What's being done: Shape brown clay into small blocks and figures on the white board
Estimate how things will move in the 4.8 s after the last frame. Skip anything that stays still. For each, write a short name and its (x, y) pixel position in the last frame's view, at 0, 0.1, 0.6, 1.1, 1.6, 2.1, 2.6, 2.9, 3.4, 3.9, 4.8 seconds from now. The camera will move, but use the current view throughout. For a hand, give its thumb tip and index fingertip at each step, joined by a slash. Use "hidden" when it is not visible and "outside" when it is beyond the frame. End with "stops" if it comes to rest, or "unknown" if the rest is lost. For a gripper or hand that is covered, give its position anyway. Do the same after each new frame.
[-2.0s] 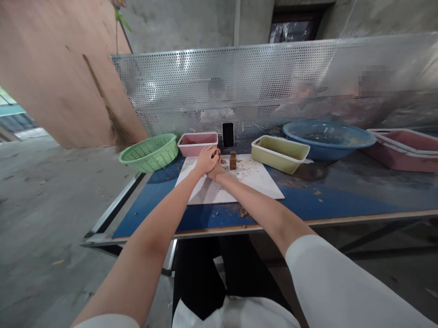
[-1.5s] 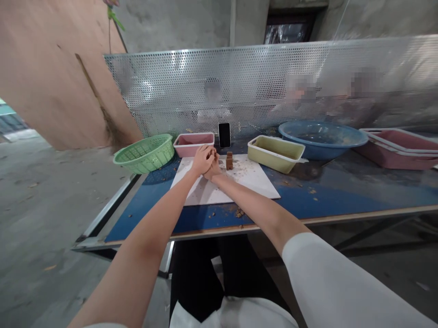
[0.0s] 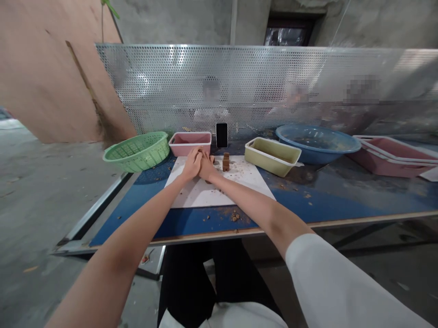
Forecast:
brown clay lump: hidden (209, 180) (209, 178) (210, 179) (210, 179) (211, 173) (210, 166) (211, 169) stops
left hand: (200, 153)/(205, 149) (197, 153)/(201, 147) (197, 161)/(199, 155) (194, 161)/(196, 155) (198, 163)/(201, 158) (189, 157)/(191, 156) (211, 164)/(211, 161) (213, 168)/(215, 163) (219, 176)/(216, 165) (218, 177)/(216, 168) (217, 174)/(214, 167)
right hand: (197, 162)/(195, 155) (198, 156)/(195, 151) (208, 182)/(208, 176) (207, 184)/(213, 179) (207, 182)/(213, 180) (210, 177)/(210, 169) (212, 167)/(215, 166) (210, 168)/(210, 174) (212, 167)/(211, 172) (209, 172)/(213, 177) (211, 171)/(216, 176)

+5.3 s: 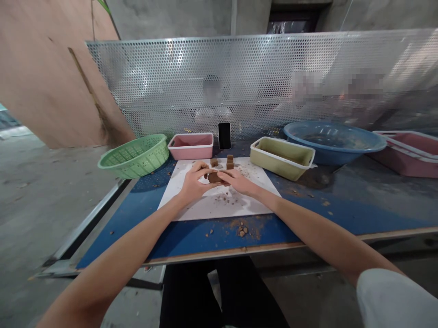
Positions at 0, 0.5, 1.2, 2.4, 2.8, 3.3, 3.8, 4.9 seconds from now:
brown clay lump: (214, 178) (214, 167) (214, 175) (216, 177) (213, 176) (214, 170) stops
left hand: (221, 182)/(217, 173) (216, 172)/(212, 158) (221, 183)/(218, 168) (220, 183)/(221, 173) (221, 183)/(216, 171) (218, 178)/(214, 166) (218, 176)/(214, 172) (214, 168)/(211, 164)
right hand: (216, 172)/(220, 183) (216, 170)/(222, 182) (216, 171)/(224, 181) (214, 178)/(217, 185) (216, 176)/(223, 179) (218, 170)/(218, 163) (217, 170)/(216, 167) (218, 170)/(216, 162)

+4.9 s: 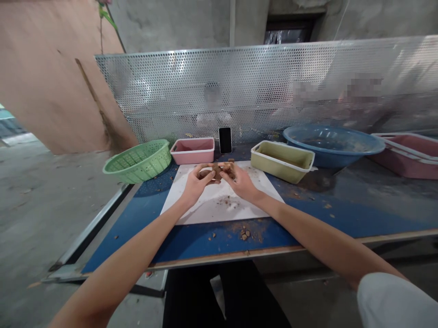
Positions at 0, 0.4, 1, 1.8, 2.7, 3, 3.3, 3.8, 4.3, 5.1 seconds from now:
left hand: (217, 172)/(213, 168) (216, 173)/(215, 171) (216, 173)/(214, 172) (220, 178)/(217, 174) (218, 175)/(217, 170) (224, 184)/(221, 172) (223, 181)/(221, 174) (222, 182)/(221, 176) (220, 180)/(218, 171) (219, 180)/(217, 172)
right hand: (220, 174)/(218, 166) (217, 180)/(216, 168) (218, 178)/(216, 168) (217, 182)/(216, 177) (221, 171)/(220, 171) (218, 175)/(221, 179) (217, 175)/(222, 180) (213, 180)/(219, 185) (216, 177)/(221, 182) (216, 175)/(218, 178)

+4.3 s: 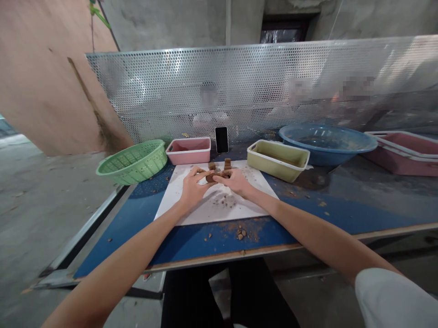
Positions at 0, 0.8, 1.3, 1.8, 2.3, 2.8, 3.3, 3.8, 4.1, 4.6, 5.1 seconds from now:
left hand: (217, 180)/(214, 172) (215, 180)/(213, 173) (214, 177)/(213, 172) (217, 181)/(215, 171) (211, 175)/(213, 177) (214, 184)/(209, 184) (215, 183)/(208, 184) (215, 185)/(204, 185) (215, 183)/(208, 183) (211, 173)/(214, 176) (212, 177)/(212, 181)
right hand: (212, 177)/(217, 182) (212, 175)/(215, 179) (216, 169)/(221, 177) (214, 172)/(217, 179) (211, 185)/(210, 168) (211, 187)/(209, 174) stops

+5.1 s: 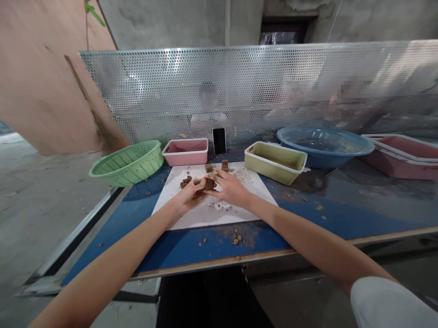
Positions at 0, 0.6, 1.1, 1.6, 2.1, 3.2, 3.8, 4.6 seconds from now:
left hand: (207, 180)/(207, 184) (208, 180)/(210, 175) (208, 195)/(209, 190) (212, 198)/(211, 183) stops
right hand: (205, 192)/(204, 178) (208, 183)/(212, 176) (210, 193)/(215, 192) (213, 192)/(215, 191) (211, 186)/(214, 189) (208, 189)/(214, 191) (214, 183)/(217, 186) (216, 185)/(219, 187)

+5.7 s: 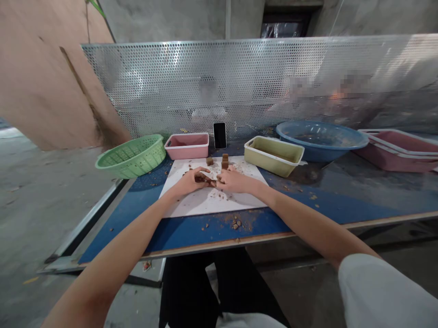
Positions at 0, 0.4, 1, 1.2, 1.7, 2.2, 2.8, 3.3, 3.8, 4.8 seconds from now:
left hand: (211, 185)/(211, 174) (211, 185)/(212, 174) (211, 187)/(212, 174) (211, 187)/(212, 175) (211, 185)/(212, 175) (212, 185)/(210, 181) (212, 185)/(211, 183) (212, 184)/(211, 183) (212, 185)/(210, 183) (205, 173)/(207, 175)
right hand: (215, 183)/(224, 188) (218, 178)/(224, 184) (216, 175)/(220, 182) (212, 185)/(217, 183) (212, 184)/(214, 178) (213, 180)/(214, 180) (212, 183)/(217, 184) (214, 180)/(216, 185) (215, 183)/(213, 183) (214, 179)/(212, 180)

